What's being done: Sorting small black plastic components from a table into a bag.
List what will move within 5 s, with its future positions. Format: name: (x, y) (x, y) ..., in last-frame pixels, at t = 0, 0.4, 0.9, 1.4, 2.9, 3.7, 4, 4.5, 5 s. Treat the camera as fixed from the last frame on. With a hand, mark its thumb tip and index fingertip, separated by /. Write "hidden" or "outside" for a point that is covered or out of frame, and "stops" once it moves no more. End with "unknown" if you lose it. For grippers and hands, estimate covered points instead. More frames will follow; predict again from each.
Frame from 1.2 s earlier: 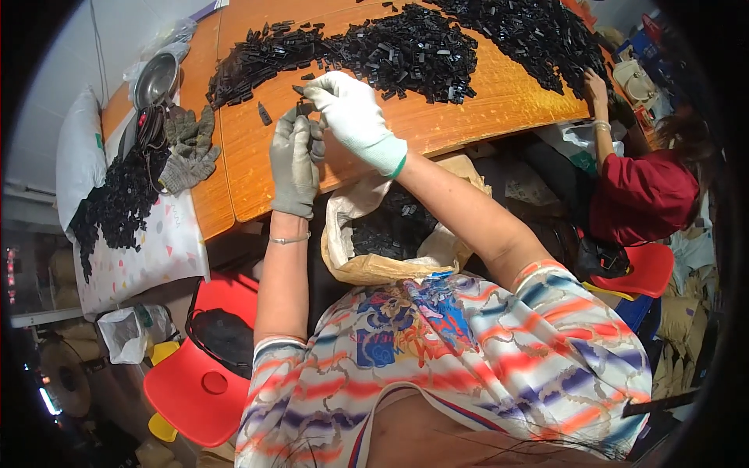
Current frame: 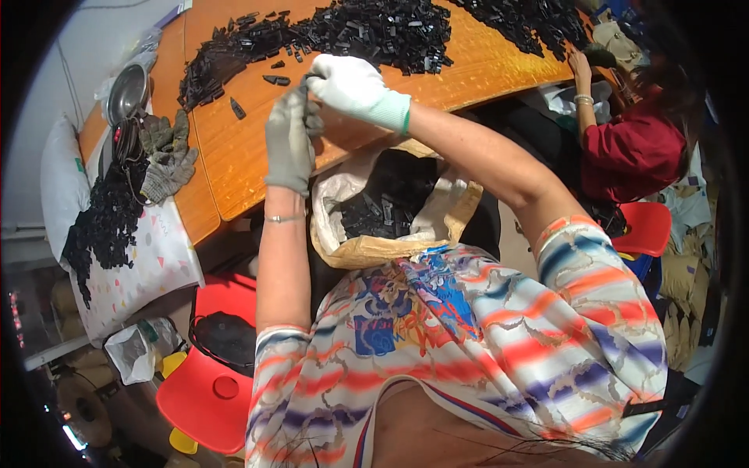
pointed black plastic piece: (277, 80) (277, 80) (277, 80) (284, 68) hidden (323, 113) hidden hidden hidden
left hand: (295, 93)/(308, 98) (316, 139)/(330, 143) (300, 119)/(292, 113) (290, 74)/(278, 77) (282, 99)/(298, 104) (317, 124)/(328, 125) (331, 159)/(347, 164) (287, 157)/(280, 145) (244, 102)/(233, 109)
right hand: (311, 81)/(319, 78) (316, 124)/(323, 130) (299, 56)/(307, 57) (303, 61)/(300, 58) (298, 98)/(299, 91) (336, 98)/(324, 99) (335, 151)/(343, 154) (327, 50)/(330, 49) (285, 69)/(295, 67)

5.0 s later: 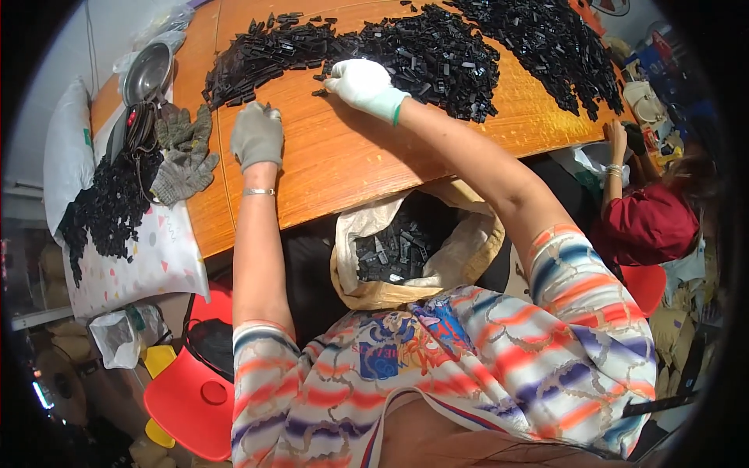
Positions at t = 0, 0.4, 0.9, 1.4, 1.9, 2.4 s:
pointed black plastic piece: (267, 109) (262, 115) (279, 149) (284, 154) (297, 141) hidden
left hand: (274, 112)/(261, 116) (268, 113)/(263, 115) (265, 138)/(275, 127) (267, 138)/(281, 131) (283, 137)/(298, 129) (296, 143)/(310, 150)
right hand: (324, 84)/(334, 83) (323, 93)/(325, 92) (322, 88)/(332, 88) (307, 104)/(321, 100) (299, 119)/(293, 108) (311, 142)/(313, 131)

